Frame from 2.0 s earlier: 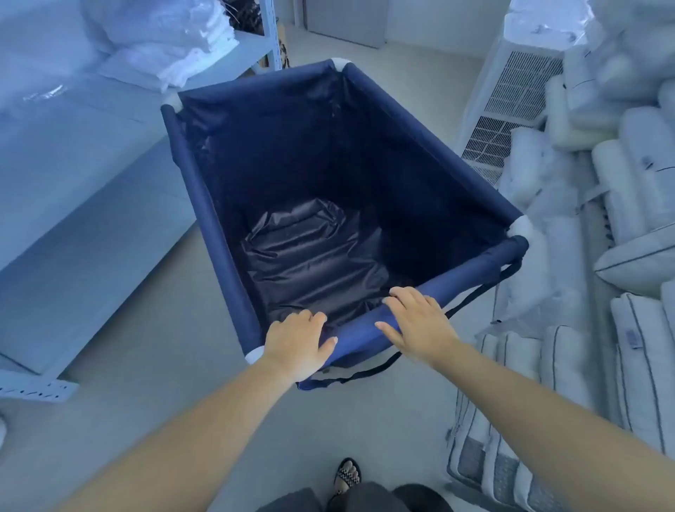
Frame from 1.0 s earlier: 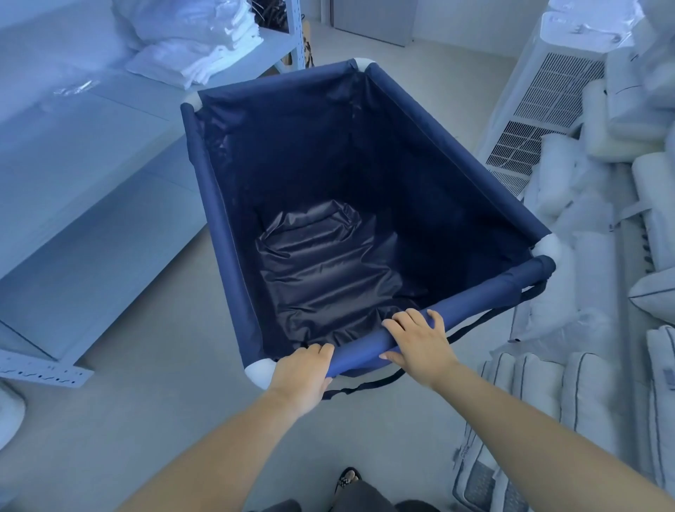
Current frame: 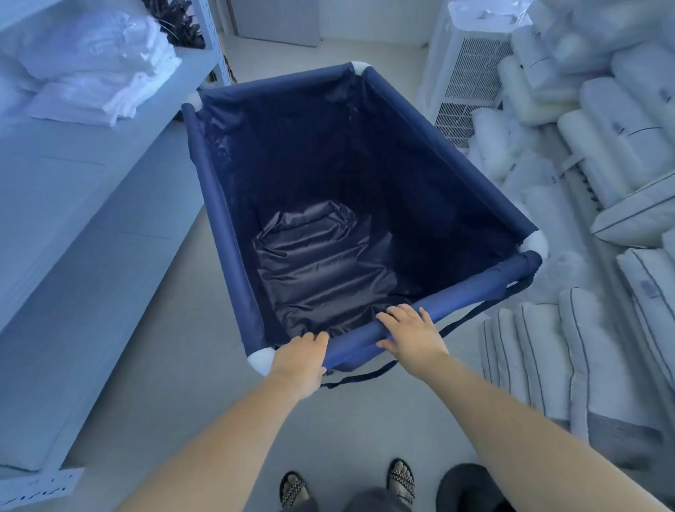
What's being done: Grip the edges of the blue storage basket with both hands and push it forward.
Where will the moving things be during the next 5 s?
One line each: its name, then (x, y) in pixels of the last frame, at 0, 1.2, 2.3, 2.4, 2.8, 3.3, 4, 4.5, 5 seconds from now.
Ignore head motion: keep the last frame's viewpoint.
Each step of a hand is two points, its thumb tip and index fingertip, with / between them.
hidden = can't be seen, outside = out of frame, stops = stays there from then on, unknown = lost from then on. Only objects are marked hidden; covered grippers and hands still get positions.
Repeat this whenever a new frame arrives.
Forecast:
blue fabric storage basket cart: (345, 215) (401, 242) (358, 182) (353, 176) (343, 155) (334, 123) (315, 84) (299, 60) (296, 42)
left hand: (324, 362)/(321, 337) (382, 393)/(356, 377) (346, 308)/(332, 297) (341, 297)/(328, 287) (327, 267)/(316, 260) (311, 221)/(301, 217) (299, 168)/(292, 168) (283, 130)/(279, 133) (272, 104)/(269, 109)
right hand: (378, 335)/(377, 310) (457, 365)/(446, 344) (413, 287)/(409, 275) (407, 278)/(404, 265) (395, 249)/(398, 240) (373, 207)/(378, 203) (354, 156)/(360, 153) (333, 122)/(342, 122) (319, 103)/(330, 104)

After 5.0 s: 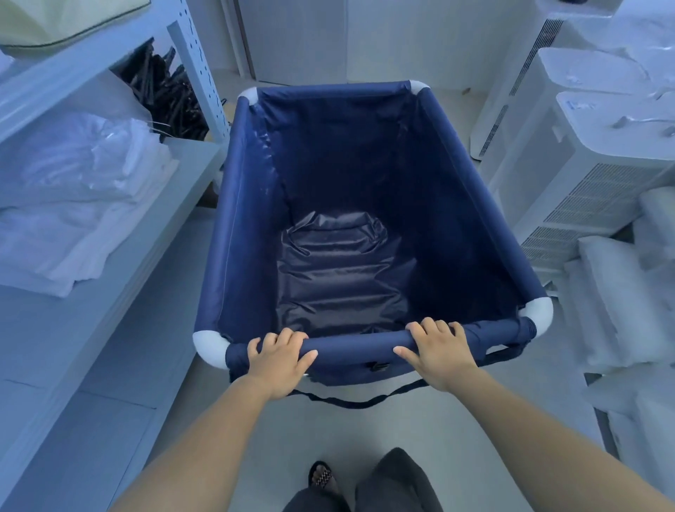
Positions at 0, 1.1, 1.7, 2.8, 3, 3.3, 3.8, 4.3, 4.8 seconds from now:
blue fabric storage basket cart: (353, 223) (369, 130) (362, 91) (363, 43) (362, 37) (357, 31) (347, 17) (347, 8) (356, 2)
left hand: (311, 348)/(304, 336) (314, 214)/(306, 212) (323, 160)/(316, 164) (331, 98)/(325, 101) (333, 91)/(328, 93) (334, 86)/(329, 89) (329, 66)/(325, 70) (320, 53)/(319, 56) (326, 40)/(323, 49)
right hand: (397, 345)/(410, 328) (380, 221)/(389, 217) (379, 164)/(387, 163) (377, 100)/(382, 102) (379, 91)/(382, 93) (377, 84)/(381, 86) (369, 65)/(375, 67) (358, 55)/(366, 57) (351, 49)/(359, 55)

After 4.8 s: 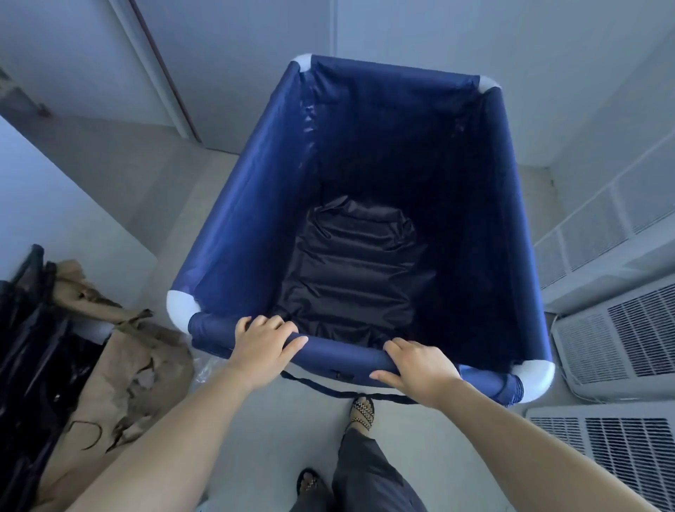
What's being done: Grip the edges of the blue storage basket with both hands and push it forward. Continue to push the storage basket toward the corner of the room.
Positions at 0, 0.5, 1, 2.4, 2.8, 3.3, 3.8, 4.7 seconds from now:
blue fabric storage basket cart: (376, 214) (400, 169) (410, 133) (449, 80) (470, 64) (482, 55) (491, 52) (472, 69)
left hand: (301, 334)/(296, 334) (314, 261)/(307, 262) (329, 222)/(325, 216) (362, 137)/(363, 136) (384, 118)/(385, 115) (398, 106)/(400, 107) (403, 95)/(405, 95) (380, 114)/(380, 108)
right hand: (370, 371)/(387, 358) (371, 296)/(387, 291) (378, 246)/(395, 247) (404, 158)/(420, 166) (427, 135)/(440, 141) (443, 125)/(455, 134) (441, 114)/(452, 124) (419, 133)/(427, 139)

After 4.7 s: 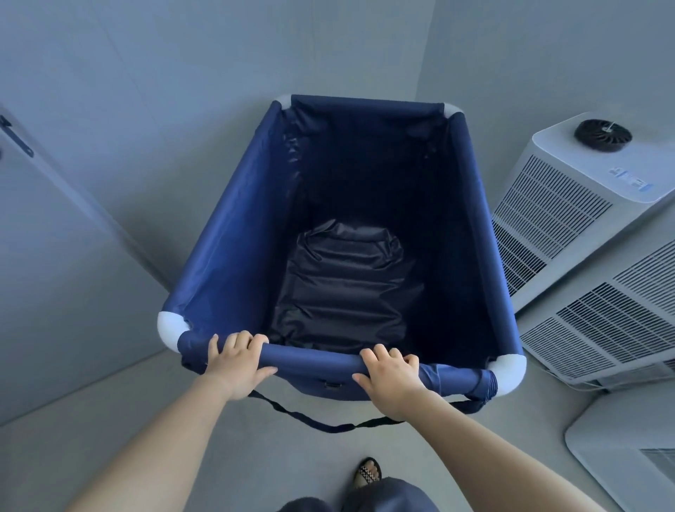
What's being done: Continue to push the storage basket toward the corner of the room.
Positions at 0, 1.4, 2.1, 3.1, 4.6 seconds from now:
blue fabric storage basket cart: (354, 236) (322, 421) outside outside (337, 399)
left hand: (275, 360)/(264, 340) outside outside outside outside
right hand: (356, 369)/(364, 355) outside outside outside outside

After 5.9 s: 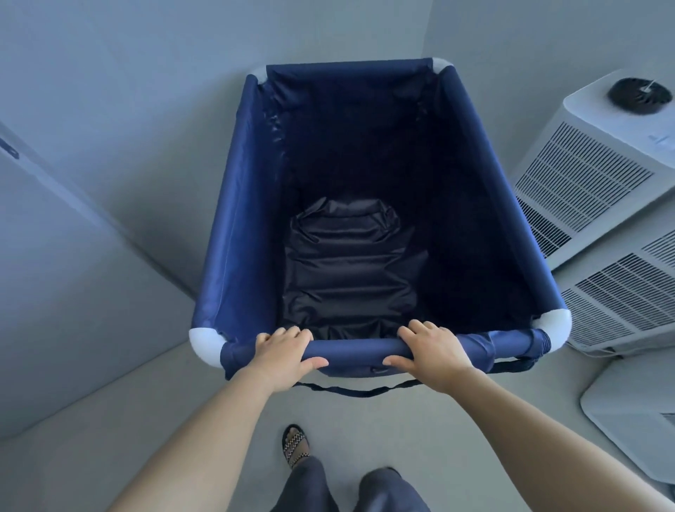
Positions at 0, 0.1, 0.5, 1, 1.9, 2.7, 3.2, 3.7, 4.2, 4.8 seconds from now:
blue fabric storage basket cart: (366, 211) (364, 201) (359, 186) (367, 173) (397, 130) (380, 147) (354, 187) (359, 209) (375, 223) (376, 190)
left hand: (326, 356)/(306, 347) (324, 340)/(305, 332) (317, 313)/(306, 306) (311, 281)/(301, 274) (321, 216)/(324, 211) (317, 238)/(317, 228) (293, 298)/(301, 285) (285, 333)/(288, 318) (280, 353)/(285, 333) (301, 307)/(300, 296)
right hand: (384, 356)/(403, 340) (380, 340)/(399, 326) (370, 318)/(392, 310) (360, 291)/(382, 285) (363, 231)/(383, 231) (360, 251)/(381, 249) (348, 312)/(372, 303) (353, 351)/(370, 336) (370, 379)/(390, 365) (378, 326)/(396, 317)

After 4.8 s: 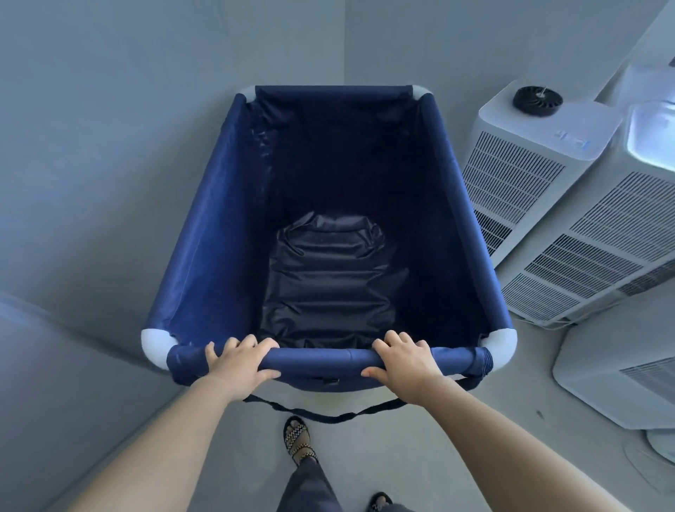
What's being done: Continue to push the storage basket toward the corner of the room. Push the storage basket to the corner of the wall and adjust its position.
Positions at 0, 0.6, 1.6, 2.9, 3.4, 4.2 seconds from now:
blue fabric storage basket cart: (332, 227) (324, 179) (347, 136) (324, 156) (309, 186) (276, 288)
left hand: (279, 365)/(274, 352) (282, 287)/(286, 276) (285, 227)/(291, 221) (277, 254)/(287, 243) (255, 292)/(267, 279) (194, 432)/(205, 408)
right hand: (362, 366)/(378, 350) (356, 293)/(371, 284) (348, 243)/(363, 240) (336, 266)/(358, 261) (319, 310)/(344, 305) (268, 463)/(303, 446)

